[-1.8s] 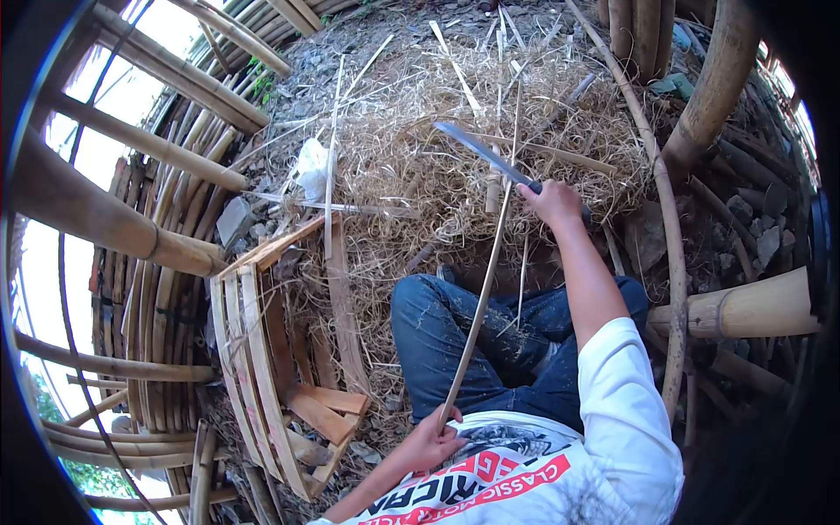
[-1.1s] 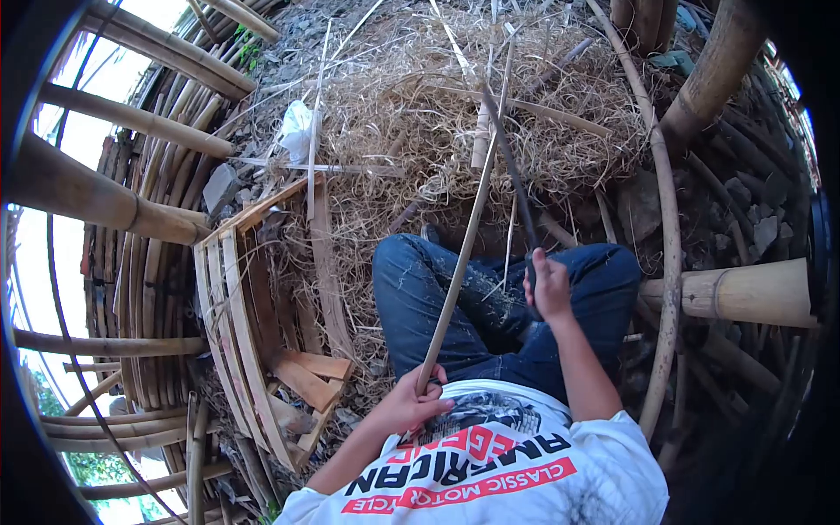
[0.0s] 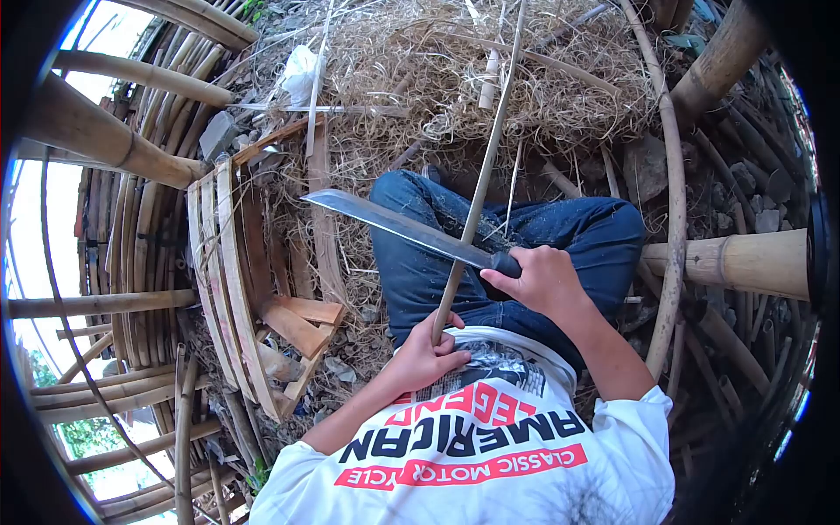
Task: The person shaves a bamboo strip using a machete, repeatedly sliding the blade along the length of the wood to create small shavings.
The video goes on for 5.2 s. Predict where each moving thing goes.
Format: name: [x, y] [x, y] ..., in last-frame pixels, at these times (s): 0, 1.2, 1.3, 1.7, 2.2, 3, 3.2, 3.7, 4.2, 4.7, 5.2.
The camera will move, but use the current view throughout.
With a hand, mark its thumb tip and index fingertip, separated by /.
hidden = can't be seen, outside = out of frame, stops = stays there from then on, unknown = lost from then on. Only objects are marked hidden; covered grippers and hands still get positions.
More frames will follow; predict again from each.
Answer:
machete with black handle: [423, 235] [428, 213] [440, 195] [448, 176] [458, 129] [472, 89] [477, 80] [511, 58] [553, 136] [479, 205] [400, 284]
long thin bamboo strip: [483, 184] [480, 181] [480, 180] [480, 178] [478, 179] [475, 175] [476, 174] [481, 157] [491, 154] [495, 162] [493, 174]
left hand: [470, 352]/[463, 326] [462, 352]/[456, 325] [462, 352]/[456, 324] [461, 352]/[456, 324] [457, 350]/[454, 321] [449, 347]/[446, 319] [448, 345]/[445, 318] [443, 350]/[438, 323] [455, 317]/[447, 306] [453, 322]/[454, 321] [470, 343]/[459, 319]
right hand: [485, 273]/[521, 268] [486, 249]/[522, 246] [492, 235]/[527, 235] [496, 214]/[529, 215] [503, 162]/[533, 170] [504, 110]/[534, 121] [503, 102]/[535, 113] [521, 75]/[549, 91] [563, 192]/[560, 220] [511, 263]/[520, 281] [465, 312]/[502, 300]

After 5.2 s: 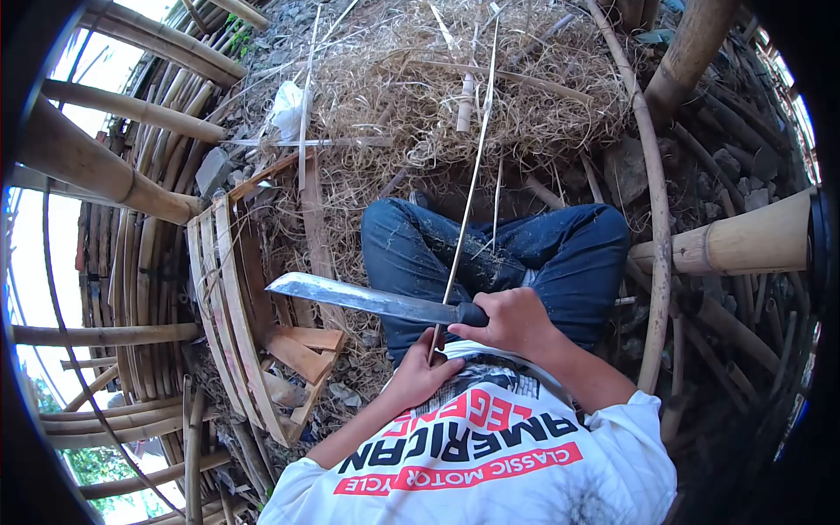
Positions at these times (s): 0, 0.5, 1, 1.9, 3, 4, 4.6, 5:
machete with black handle: [391, 304] [390, 300] [392, 298] [420, 235] [419, 221] [434, 188] [444, 148] [466, 104]
long thin bamboo strip: [471, 194] [469, 199] [466, 204] [459, 208] [455, 211] [458, 214] [458, 207] [459, 205]
left hand: [462, 356]/[451, 334] [454, 348]/[447, 331] [443, 339]/[445, 336] [439, 340]/[434, 342] [435, 338]/[432, 341] [435, 342]/[433, 343] [433, 345]/[430, 345] [427, 347]/[425, 341]
right hand: [454, 326]/[489, 313] [452, 324]/[489, 308] [451, 320]/[489, 305] [476, 261]/[509, 249] [473, 245]/[507, 234] [483, 211]/[515, 204] [489, 167]/[521, 166] [493, 127]/[522, 134]

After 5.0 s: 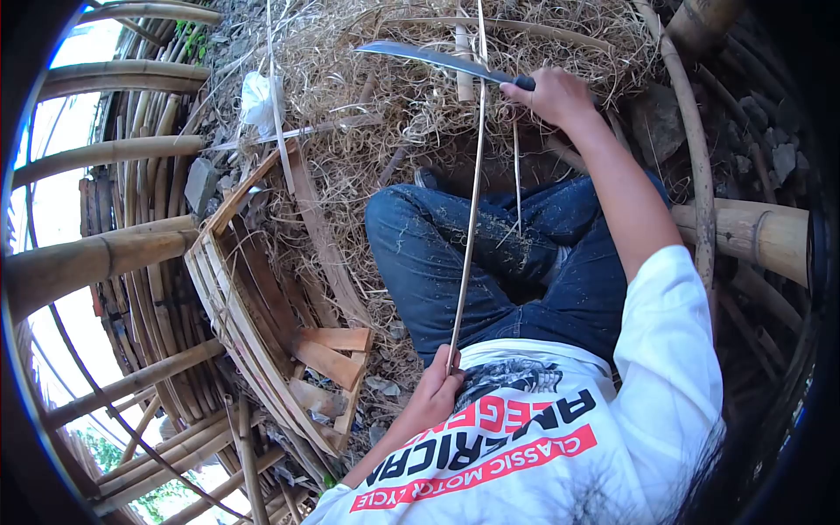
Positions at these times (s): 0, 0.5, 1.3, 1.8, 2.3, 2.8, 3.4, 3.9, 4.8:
machete with black handle: [463, 66] [543, 52] [417, 307] [427, 262] [438, 187] [432, 180] [438, 133] [438, 104] [423, 150]
long thin bamboo strip: [475, 197] [474, 183] [480, 197] [481, 197] [476, 194] [468, 185] [466, 198] [461, 202] [453, 213]
left hand: [459, 370]/[456, 363] [457, 364]/[452, 361] [466, 364]/[458, 354] [466, 363]/[458, 356] [460, 364]/[456, 360] [455, 360]/[451, 356] [452, 364]/[452, 363] [448, 366]/[447, 365] [437, 377]/[440, 377]
right hand: [502, 91]/[539, 94] [567, 77]/[591, 101] [485, 329]/[524, 309] [495, 285]/[535, 270] [497, 238]/[533, 228] [496, 210]/[532, 197] [493, 165]/[526, 159] [489, 136]/[522, 135] [476, 193]/[515, 186]

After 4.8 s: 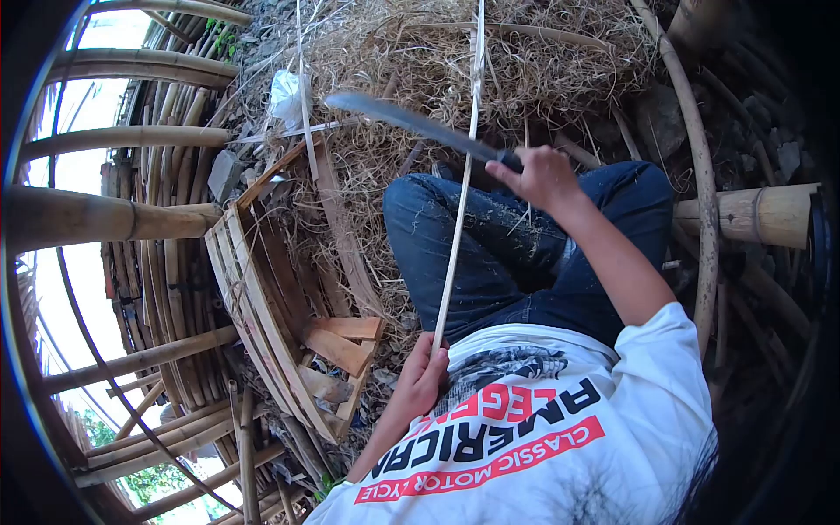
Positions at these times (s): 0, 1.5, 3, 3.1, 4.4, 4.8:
machete with black handle: [440, 133] [428, 161] [419, 276] [418, 277] [407, 274] [410, 268]
long thin bamboo strip: [465, 188] [454, 184] [471, 188] [468, 190] [447, 209] [442, 216]
left hand: [444, 347]/[447, 348] [436, 362]/[431, 354] [450, 337]/[456, 349] [447, 336]/[453, 348] [425, 347]/[428, 359] [417, 351]/[421, 363]
right hand: [487, 170]/[524, 169] [492, 192]/[521, 187] [484, 301]/[524, 286] [483, 300]/[522, 283] [473, 285]/[514, 265] [478, 280]/[519, 258]

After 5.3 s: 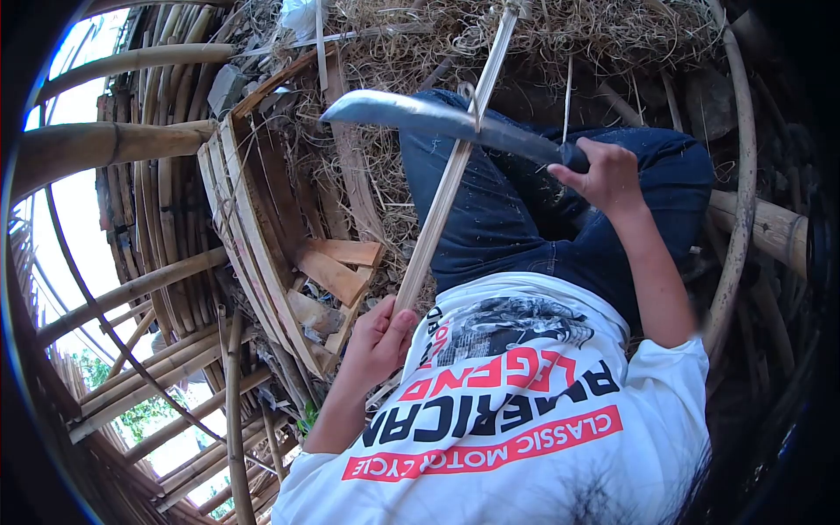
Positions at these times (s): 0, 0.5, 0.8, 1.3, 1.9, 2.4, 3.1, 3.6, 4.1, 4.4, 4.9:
machete with black handle: [475, 127] [512, 66] [468, 106] [436, 99] [487, 20] [451, 72] [502, 33] [457, 99] [476, 60] [528, 21] [514, 35]
long thin bamboo strip: [461, 155] [445, 166] [453, 149] [470, 135] [475, 137] [474, 114] [475, 125] [473, 120] [469, 105] stops
left hand: [408, 306]/[411, 320] [388, 332]/[394, 343] [397, 321]/[401, 332] [415, 317]/[415, 329] [403, 330]/[405, 340] [417, 294]/[414, 310] [417, 305]/[410, 315] [411, 298]/[402, 309] [395, 284]/[395, 307] [399, 289]/[400, 311] [399, 288]/[403, 311]
right hand: [548, 166]/[586, 158] [576, 109]/[607, 111] [531, 176]/[571, 164] [528, 110]/[541, 94] [571, 60]/[577, 52] [534, 115]/[543, 110] [590, 69]/[597, 60] [547, 141]/[550, 126] [561, 110]/[569, 102] [588, 79]/[590, 76] [592, 80]/[597, 72]

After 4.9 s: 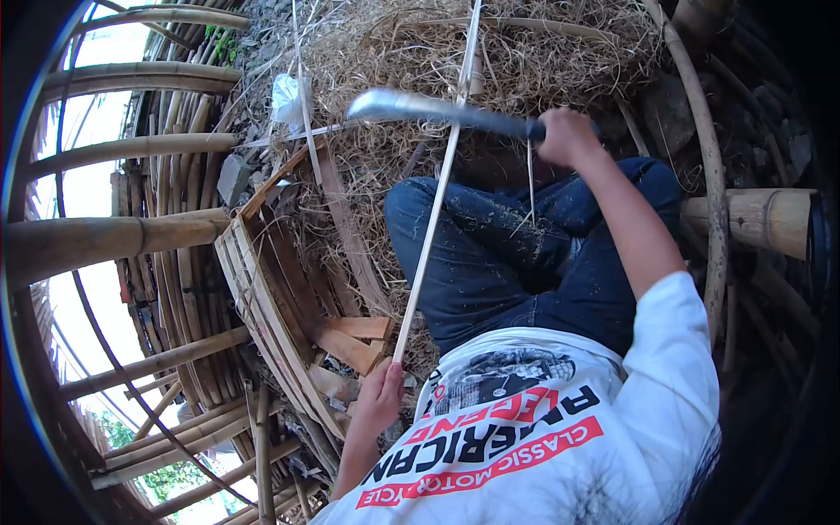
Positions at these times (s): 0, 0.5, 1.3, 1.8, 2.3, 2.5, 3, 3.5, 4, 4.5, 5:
machete with black handle: [466, 115] [488, 137] [422, 276] [418, 305] [426, 265] [417, 285] [424, 315] [443, 241] [440, 250] [472, 182] [513, 120]
long thin bamboo strip: [440, 194] [447, 184] [472, 197] [476, 205] [472, 216] [480, 210] [483, 227] [483, 229] [480, 231] [480, 236] [480, 211]
left hand: [396, 357]/[403, 375] [413, 344]/[417, 359] [446, 337]/[453, 358] [488, 352]/[476, 335] [478, 350]/[472, 349] [482, 348]/[473, 336] [479, 341]/[479, 331] [476, 351]/[467, 344] stops
right hand: [542, 139]/[546, 129] [531, 202]/[538, 187] [504, 310]/[513, 299] [504, 331]/[510, 315] [504, 325]/[512, 314] [506, 336]/[514, 322] [512, 336]/[518, 323] [527, 265]/[535, 258] [522, 252]/[530, 241] [537, 206]/[547, 197] [553, 158]/[562, 151]

